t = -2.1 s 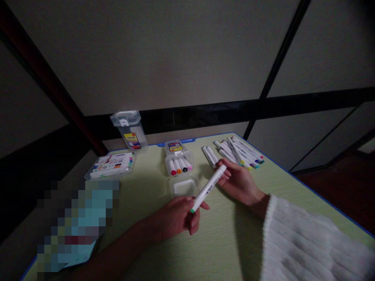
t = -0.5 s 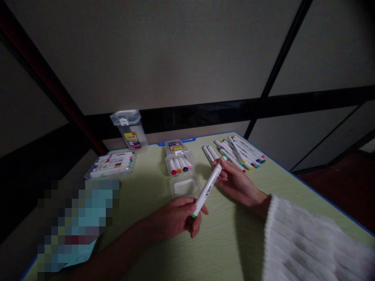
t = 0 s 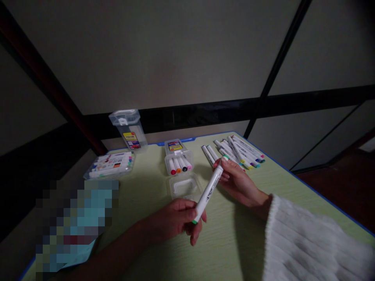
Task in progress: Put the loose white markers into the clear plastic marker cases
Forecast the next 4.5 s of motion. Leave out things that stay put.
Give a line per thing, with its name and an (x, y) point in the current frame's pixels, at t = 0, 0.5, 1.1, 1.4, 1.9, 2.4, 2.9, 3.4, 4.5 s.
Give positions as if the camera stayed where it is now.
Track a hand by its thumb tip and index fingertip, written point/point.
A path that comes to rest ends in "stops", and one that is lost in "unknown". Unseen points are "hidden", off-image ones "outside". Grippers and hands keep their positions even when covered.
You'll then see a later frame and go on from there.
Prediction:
left hand: (202, 211)/(203, 222) (203, 219)/(200, 222) (204, 217)/(202, 222) (203, 219)/(202, 224) (202, 223)/(202, 227) (202, 224)/(204, 229) (202, 221)/(204, 224) (202, 220)/(203, 223) (202, 229)/(197, 218)
right hand: (220, 159)/(215, 168) (217, 159)/(210, 168) (214, 160)/(210, 171) (212, 161)/(210, 172) (213, 162)/(210, 173) (214, 162)/(212, 173) (213, 161)/(211, 172) (213, 161)/(210, 171) (214, 165)/(214, 169)

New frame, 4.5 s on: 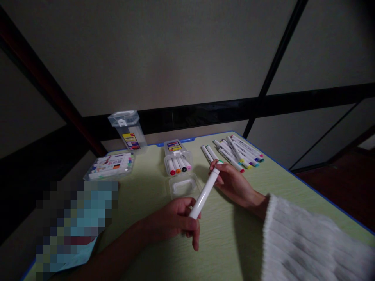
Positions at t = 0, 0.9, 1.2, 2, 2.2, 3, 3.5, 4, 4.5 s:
left hand: (202, 229)/(197, 218) (200, 227)/(197, 217) (199, 226)/(205, 218) (201, 223)/(213, 214) (202, 226)/(210, 218) (195, 234)/(195, 222) (198, 215)/(191, 225) (194, 199)/(205, 226) (194, 209)/(193, 225)
right hand: (213, 165)/(213, 169) (208, 168)/(212, 174) (208, 170)/(211, 172) (212, 170)/(211, 170) (212, 169)/(211, 169) (208, 173)/(210, 176) (209, 173)/(211, 176) (212, 175)/(210, 175) (212, 176)/(209, 175)

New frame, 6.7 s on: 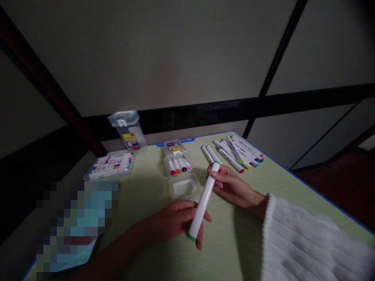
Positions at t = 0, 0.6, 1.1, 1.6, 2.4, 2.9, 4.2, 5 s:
white marker with green ends: (204, 201) (204, 201) (204, 202) (204, 203) (205, 207) stops
left hand: (201, 210)/(209, 222) (202, 225)/(208, 223) (203, 237)/(206, 224) (203, 237)/(208, 224) (200, 236)/(210, 213) (201, 233)/(206, 211) (202, 239)/(206, 226) (203, 237)/(205, 231)

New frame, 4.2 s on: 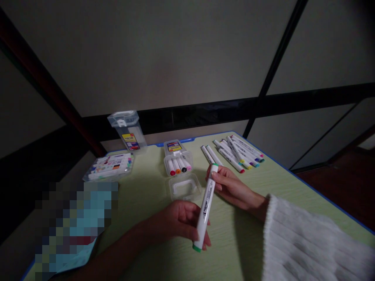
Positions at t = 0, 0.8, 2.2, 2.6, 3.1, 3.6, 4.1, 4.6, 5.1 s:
white marker with green ends: (206, 208) (203, 210) (199, 206) (197, 200) (195, 195) (194, 193) (194, 193) (193, 193) (194, 190)
left hand: (202, 240)/(206, 227) (203, 238)/(206, 232) (200, 238)/(203, 221) (202, 227)/(201, 215) (199, 217)/(202, 208) (197, 212)/(203, 201) (197, 211)/(206, 198) (197, 206)/(207, 195) (194, 201)/(202, 200)
right hand: (211, 174)/(215, 183) (209, 176)/(212, 182) (204, 182)/(197, 168) (205, 182)/(206, 180) (212, 225)/(204, 218) (207, 241)/(203, 226) (206, 235)/(199, 227) (201, 234)/(197, 223) (202, 231)/(196, 218)

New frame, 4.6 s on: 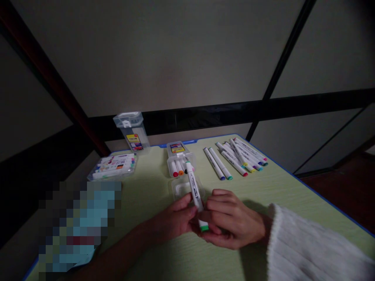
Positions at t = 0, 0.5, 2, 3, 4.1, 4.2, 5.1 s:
white marker with green ends: (196, 195) (196, 192) (194, 171) (191, 167) (186, 161) stops
left hand: (199, 208)/(210, 197) (197, 203)/(204, 202) (200, 201)/(209, 215) (200, 202)/(208, 214) (200, 203)/(209, 215) (200, 202)/(209, 216) (197, 198)/(209, 217)
right hand: (204, 236)/(199, 225) (204, 233)/(199, 220) (198, 187)/(197, 183) (197, 182)/(195, 178) (192, 178)/(189, 168) stops

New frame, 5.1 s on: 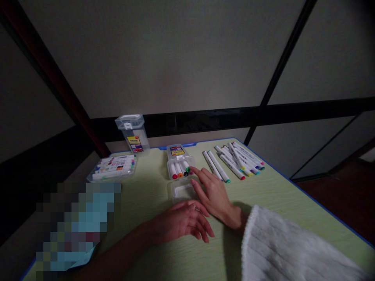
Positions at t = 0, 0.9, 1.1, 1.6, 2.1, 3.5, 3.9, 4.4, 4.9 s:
white marker with teal-green ends: (218, 165) (218, 165) (218, 165) (219, 166) (218, 164) (189, 202) (185, 210) (191, 208) (189, 210)
left hand: (196, 200)/(207, 219) (198, 205)/(206, 218) (198, 205)/(206, 218) (198, 206)/(206, 218) (198, 206)/(205, 217) (190, 195)/(201, 219) (181, 203)/(186, 221) (186, 211)/(191, 224) (187, 211)/(194, 225)
right hand: (193, 180)/(189, 169) (215, 166)/(218, 171) (221, 166)/(223, 169) (220, 170)/(225, 171) (220, 169)/(224, 173) (203, 187)/(204, 187) (203, 190)/(202, 190) (210, 179)/(205, 171) (211, 168)/(200, 175)

